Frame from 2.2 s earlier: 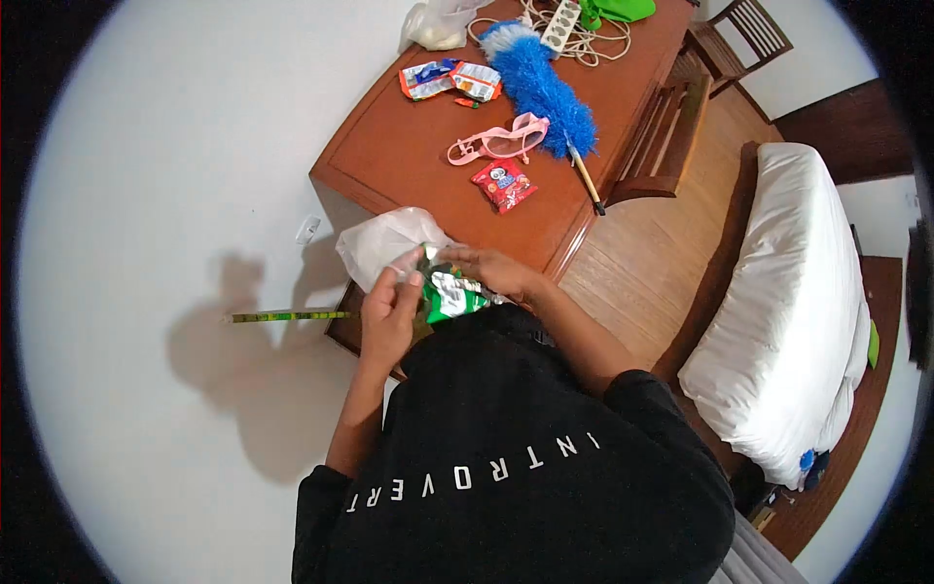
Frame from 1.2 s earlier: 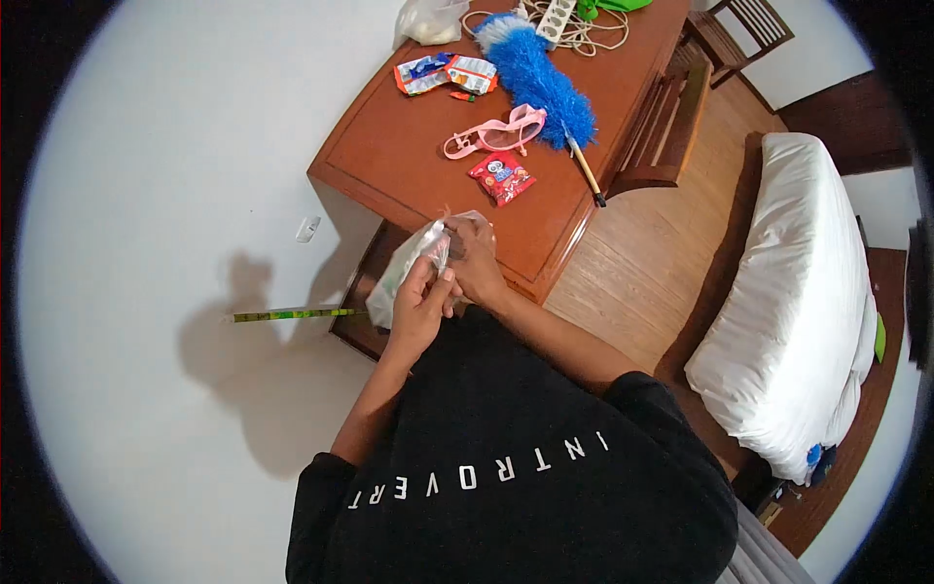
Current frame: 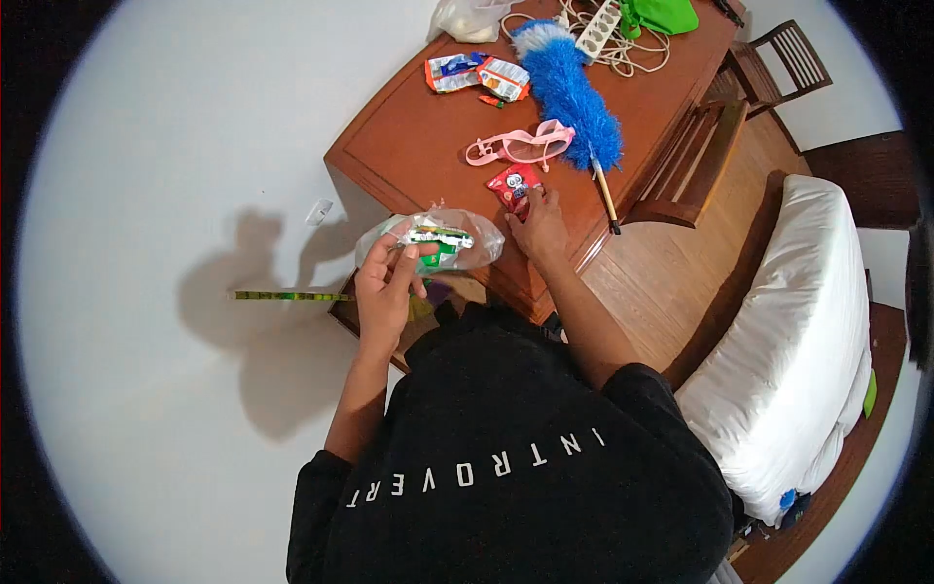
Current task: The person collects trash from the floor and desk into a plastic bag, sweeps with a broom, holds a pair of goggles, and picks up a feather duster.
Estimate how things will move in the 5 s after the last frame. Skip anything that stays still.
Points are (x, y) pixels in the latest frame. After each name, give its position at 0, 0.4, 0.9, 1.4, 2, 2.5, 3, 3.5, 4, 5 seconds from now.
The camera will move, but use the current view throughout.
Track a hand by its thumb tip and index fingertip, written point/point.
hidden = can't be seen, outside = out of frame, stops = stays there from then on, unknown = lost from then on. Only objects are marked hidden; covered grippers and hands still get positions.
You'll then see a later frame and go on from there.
clear plastic bag: (435, 244) (437, 245) (436, 240) (417, 237) (456, 218) (469, 178) (409, 151) (407, 158) (415, 137) (411, 149)
green and silver snack wrapper: (438, 245) (441, 247) (439, 243) (432, 246) (457, 216) (498, 188) (412, 139) (418, 137) (422, 124) (416, 133)
red snack packet: (515, 185) (508, 196) (517, 188) (444, 225) (456, 199) (466, 178) (380, 150) (382, 143) (386, 127) (395, 126)
orange and white sachet: (505, 79) (505, 79) (505, 79) (505, 79) (505, 79) (505, 79) (505, 79) (505, 79) (503, 77) (438, 96)
left hand: (413, 245)/(413, 226) (415, 241)/(413, 222) (413, 233)/(412, 212) (416, 225)/(414, 202) (524, 235)/(527, 223) (453, 198)/(458, 202) (361, 154)/(363, 150) (364, 149)/(363, 142) (371, 134)/(370, 127) (385, 125)/(389, 118)
right hand: (513, 216)/(530, 192) (526, 210)/(529, 203) (515, 205)/(513, 196) (471, 246)/(466, 230) (484, 243)/(484, 229) (434, 216)/(433, 204) (373, 174)/(378, 162) (468, 92)/(479, 93) (487, 94)/(504, 79) (452, 103)/(449, 99)

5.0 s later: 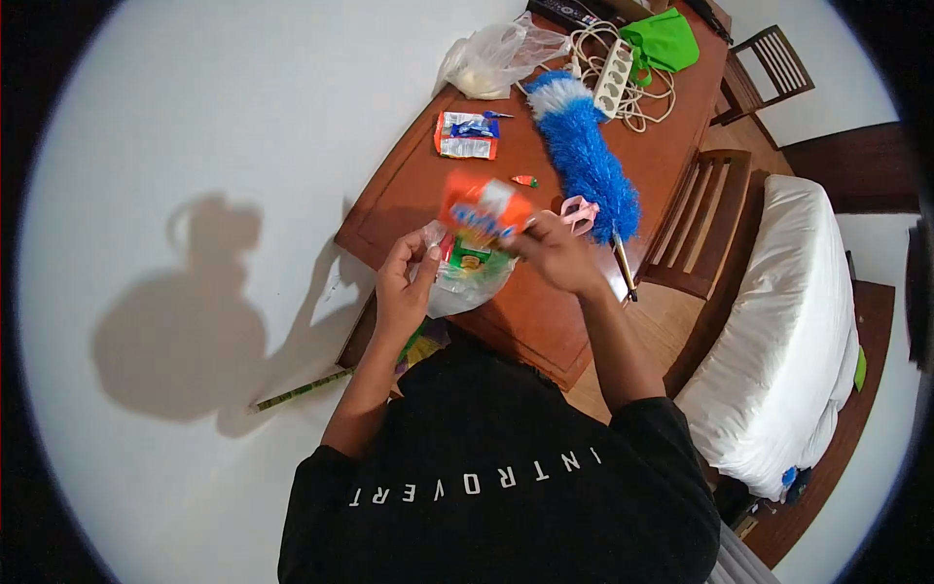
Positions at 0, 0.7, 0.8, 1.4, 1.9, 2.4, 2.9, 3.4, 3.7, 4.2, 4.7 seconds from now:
clear plastic bag: (467, 276) (485, 251) (488, 249) (446, 257) (439, 244) (438, 245) (443, 239) (439, 236) (441, 230) (450, 230) (467, 243)
green and silver snack wrapper: (470, 257) (459, 255) (457, 255) (448, 254) (440, 237) (434, 240) (434, 236) (427, 232) (431, 225) (442, 224) (480, 225)
red snack packet: (445, 248) (430, 255) (428, 256) (415, 262) (406, 243) (397, 247) hidden hidden hidden hidden hidden
orange sachet with blue wrapper: (467, 136) (467, 136) (467, 136) (467, 136) (467, 136) (467, 136) (467, 136) (460, 138) (465, 136) (510, 154) (436, 262)
left hand: (436, 251)/(434, 235) (459, 283)/(459, 258) (446, 272)/(441, 246) (408, 260)/(393, 233) (398, 249)/(386, 224) (396, 255)/(385, 231) (411, 252)/(403, 232) (407, 253)/(399, 238) (410, 244)/(400, 226) (416, 244)/(408, 226) (423, 258)/(419, 231)
right hand: (511, 230)/(504, 221) (456, 270)/(466, 267) (455, 274)/(466, 267) (469, 269)/(478, 252) (474, 240)/(486, 225) (495, 204)/(491, 204) (518, 194)/(521, 181) (488, 136)/(490, 128) (490, 142)/(486, 135) (530, 162)/(541, 162) (456, 265)/(450, 243)

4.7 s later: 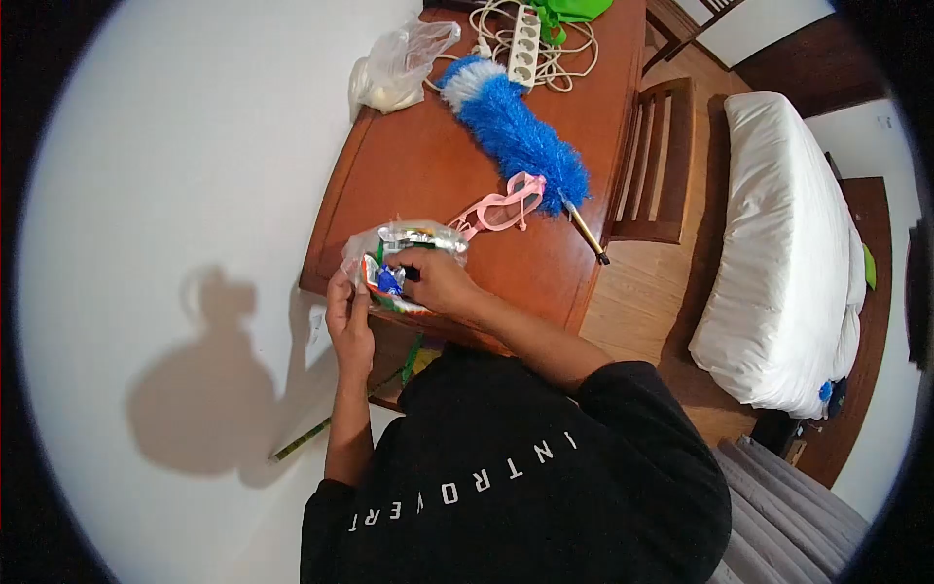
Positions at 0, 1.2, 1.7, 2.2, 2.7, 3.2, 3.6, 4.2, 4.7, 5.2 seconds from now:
clear plastic bag: (401, 260) (404, 256) (412, 259) (410, 262) (410, 263) (398, 259) (401, 259) (404, 254) (381, 266) (329, 215)
green and silver snack wrapper: (409, 239) (417, 247) (429, 247) (423, 253) (418, 256) (410, 249) (407, 252) (410, 244) (385, 253) (330, 209)
orange sachet with blue wrapper: (387, 283) (380, 278) (389, 278) hidden hidden hidden hidden hidden (368, 286) (324, 240)
left hand: (363, 287)/(354, 262) (383, 291)/(369, 267) (392, 303)/(384, 284) (379, 290)/(370, 268) (390, 299)/(385, 278) (365, 289)/(362, 270) (364, 285)/(367, 273) (376, 292)/(366, 270) (325, 277)/(329, 270) (285, 244)/(283, 236)
right hand: (400, 284)/(388, 264) (390, 305)/(380, 282) (399, 300)/(404, 284) (386, 299)/(380, 277) (394, 306)/(395, 294) (381, 298)/(376, 281) (381, 300)/(372, 282) (384, 292)/(385, 278) (408, 288)/(404, 272) (487, 239)/(489, 221)

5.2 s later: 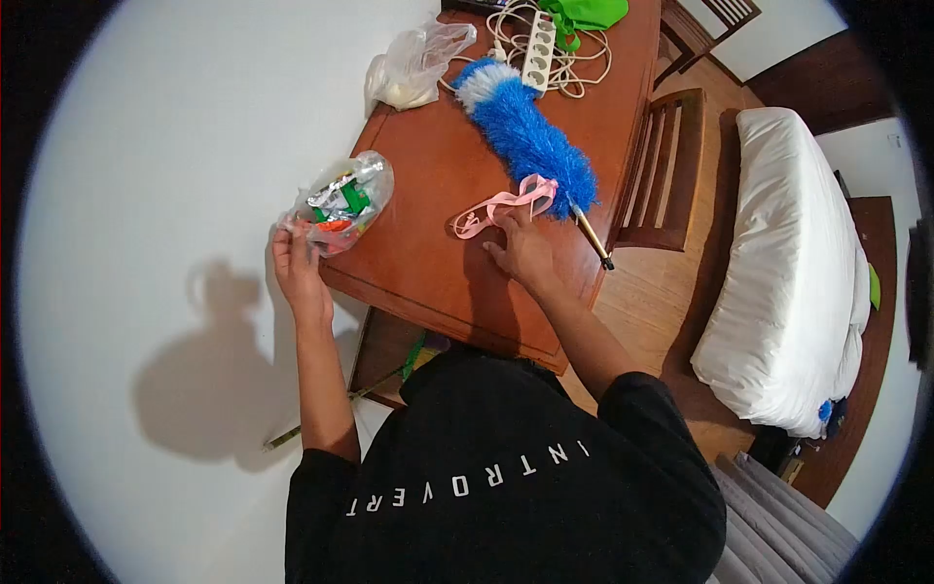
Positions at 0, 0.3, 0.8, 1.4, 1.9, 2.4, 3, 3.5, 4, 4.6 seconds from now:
pink goggles: (509, 204) (501, 200) (476, 208) (440, 251) (433, 259) (431, 249) (438, 244) (429, 245) stops
left hand: (295, 229)/(294, 222) (307, 237)/(300, 229) (347, 256)/(317, 258) (422, 265)/(416, 247) (407, 267)/(411, 252) (413, 267)/(408, 249) (419, 266)/(416, 263) (404, 265)/(407, 262) (402, 265)/(399, 253) (408, 268)/(406, 260)
right hand: (494, 237)/(498, 220) (495, 215)/(498, 208) (524, 193)/(508, 185) (478, 214)/(459, 218) (474, 214)/(460, 212) (465, 221)/(451, 219) (474, 207)/(461, 217) (475, 213)/(462, 224) (472, 219)/(461, 219) (470, 220)/(464, 215)

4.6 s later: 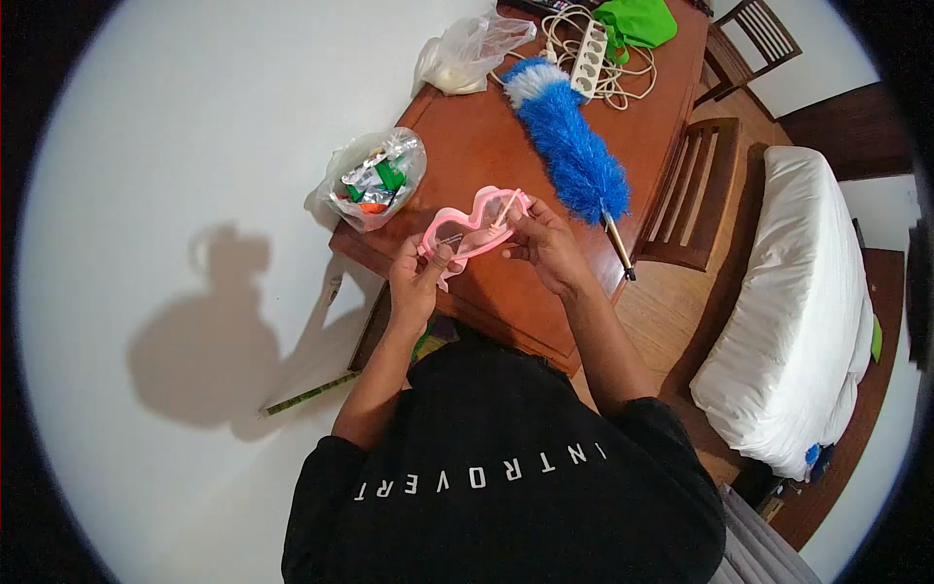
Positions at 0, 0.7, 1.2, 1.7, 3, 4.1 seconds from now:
pink goggles: (473, 226) (443, 219) (437, 233) (460, 208) (444, 226) (464, 229)
left hand: (446, 246)/(442, 239) (461, 255)/(468, 233) (451, 230)/(458, 206) (423, 236)/(426, 215) (409, 228)/(420, 209) (416, 214)/(443, 200)
right hand: (514, 208)/(507, 204) (497, 215)/(472, 202) (467, 250)/(456, 237) (491, 222)/(480, 203) (475, 239)/(495, 213) (498, 222)/(486, 224)

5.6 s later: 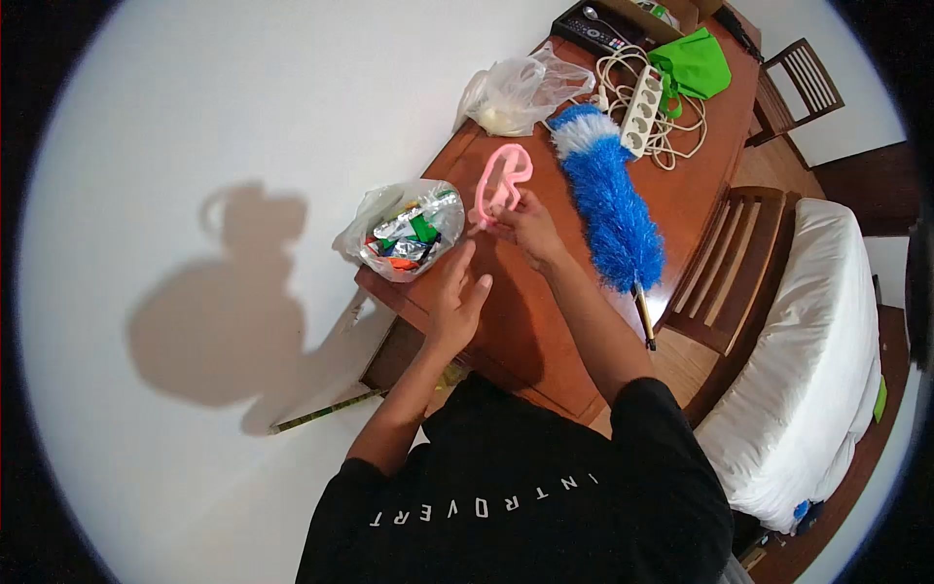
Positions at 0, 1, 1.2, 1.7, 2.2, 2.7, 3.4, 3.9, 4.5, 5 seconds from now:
clear plastic bag: (404, 229) (396, 211) (397, 221) stops
green and silver snack wrapper: (410, 226) (393, 196) (400, 211) stops
orange sachet with blue wrapper: (403, 261) (375, 230) (386, 242) stops
pink goggles: (502, 184) (461, 162) stops
blue feather duster: (611, 201) (611, 201) (611, 201) (611, 201) (611, 201) (609, 206) (576, 321) (618, 332) (633, 309) (610, 318)
left hand: (487, 277)/(471, 245) (414, 252)/(407, 238) (435, 270)/(430, 253) (475, 331)/(468, 311) (508, 357)/(506, 339) (552, 385)/(542, 371) (581, 440)/(570, 424) (567, 456)/(557, 439) (622, 442)/(610, 427) (641, 430)/(625, 416)
right hand: (494, 207)/(500, 194) (466, 194)/(496, 165) (503, 237)/(523, 213) (569, 367)/(582, 353) (565, 386)/(575, 373) (641, 330)/(652, 312) (649, 404)/(648, 400) (660, 425)/(658, 419) (674, 406)/(669, 402) (670, 408)/(663, 402)

